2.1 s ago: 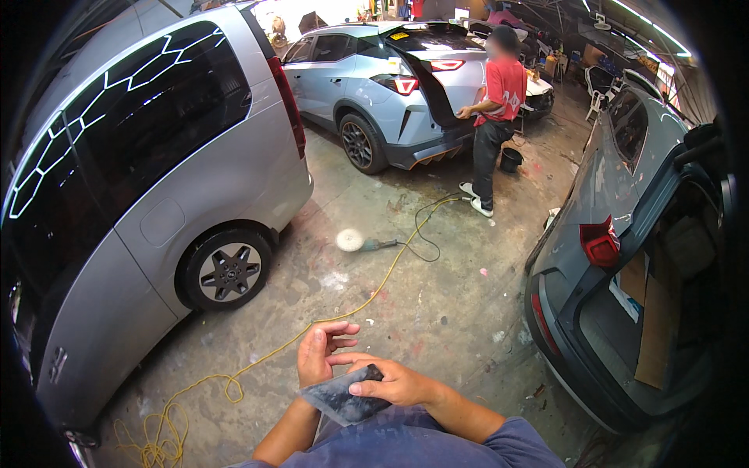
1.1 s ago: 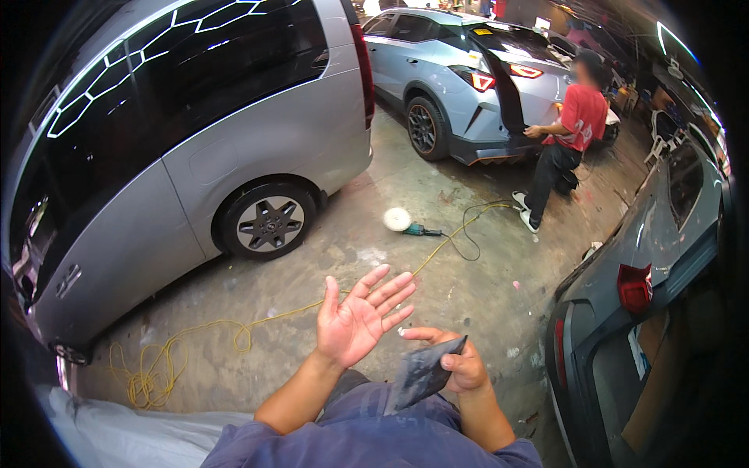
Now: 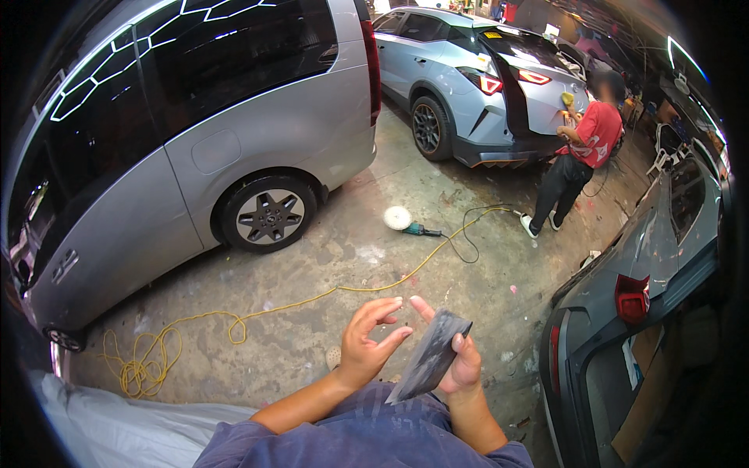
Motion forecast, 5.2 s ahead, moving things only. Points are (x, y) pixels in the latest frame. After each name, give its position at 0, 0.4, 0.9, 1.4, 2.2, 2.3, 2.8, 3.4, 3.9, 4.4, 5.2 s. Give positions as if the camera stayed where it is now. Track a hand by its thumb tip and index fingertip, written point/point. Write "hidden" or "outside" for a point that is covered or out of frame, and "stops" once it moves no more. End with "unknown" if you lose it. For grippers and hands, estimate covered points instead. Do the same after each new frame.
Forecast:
wide dark metal putty spreader: (428, 357) (452, 341) (410, 313) (409, 300) (401, 307) (408, 308) (405, 298) (381, 290) (360, 299) (370, 309) (345, 302)
smaller gray metal putty spreader: hidden hidden (417, 322) (411, 323) (401, 323) (408, 323) (401, 328) (352, 311) (376, 309) (393, 311) (421, 312)
left hand: (407, 328)/(402, 307) (396, 324)/(400, 316) (408, 344)/(413, 324) (401, 336)/(406, 315) (384, 337)/(386, 314) (391, 338)/(393, 316) (387, 342)/(399, 317) (367, 332)/(382, 296) (362, 288)/(365, 263) (359, 332)/(384, 291) (328, 301)/(343, 302)
right hand: (464, 337)/(429, 312) (484, 323)/(458, 298) (446, 314)/(435, 298) (409, 334)/(411, 308) (439, 319)/(427, 311) (442, 319)/(431, 311) (414, 340)/(420, 321) (357, 321)/(359, 299) (381, 313)/(388, 297) (364, 311)/(380, 288) (433, 309)/(449, 299)

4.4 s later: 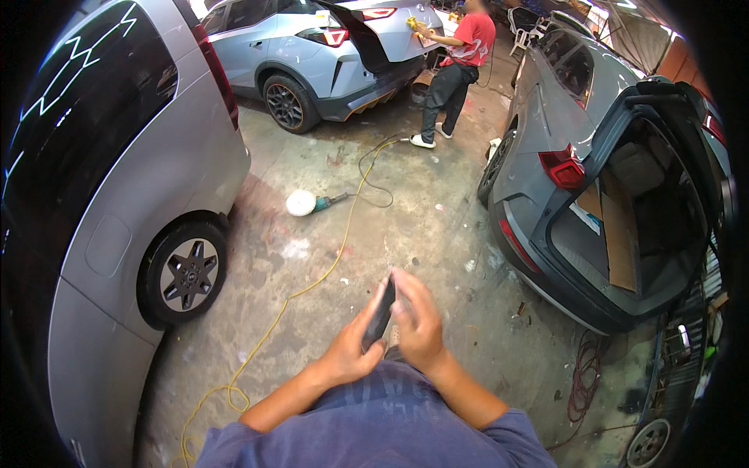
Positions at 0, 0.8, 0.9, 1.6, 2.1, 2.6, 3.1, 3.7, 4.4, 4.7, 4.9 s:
wide dark metal putty spreader: (379, 314) (349, 322) (347, 318) (384, 286) (374, 324) (387, 322) (396, 320) (415, 292) (478, 196) (473, 170) (469, 140)
smaller gray metal putty spreader: (406, 303) (429, 287) (430, 284) (396, 324) (413, 344) (413, 337) (412, 332) (425, 303) (485, 203) (481, 179) (475, 147)
left hand: (384, 341)/(380, 290) (335, 333)/(345, 324) (339, 334)/(347, 322) (366, 334)/(373, 315) (355, 332)/(353, 334) (436, 350)/(454, 324) (445, 413)/(521, 380) (434, 348)/(483, 309) (414, 259)/(415, 270) (418, 209)/(418, 221) (431, 163)/(430, 174)
right hand: (382, 322)/(386, 292) (441, 279)/(445, 260) (446, 271)/(451, 253) (414, 297)/(410, 283) (416, 330)/(412, 325) (405, 322)/(403, 315) (419, 327)/(421, 321) (435, 299)/(433, 295) (491, 204)/(486, 203) (486, 176)/(482, 178) (480, 146)/(477, 148)

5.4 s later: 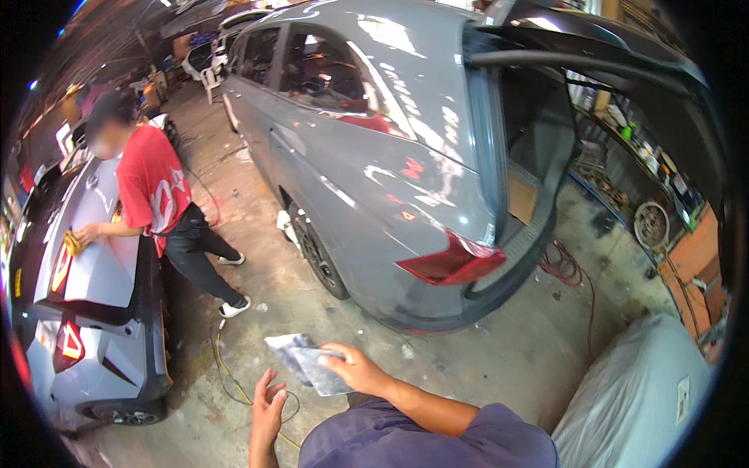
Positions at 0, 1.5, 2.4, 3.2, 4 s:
wide dark metal putty spreader: (294, 353) (217, 168) hidden hidden hidden
smaller gray metal putty spreader: (320, 370) (228, 172) (235, 184) (220, 193) (223, 201)
left hand: (282, 393)/(267, 371) (215, 182)/(223, 188) (203, 147)/(210, 154) (181, 163)/(185, 168) unknown
right hand: (320, 360)/(314, 353) (228, 160)/(229, 162) (237, 180)/(238, 181) (221, 190)/(222, 191) (226, 196)/(224, 199)

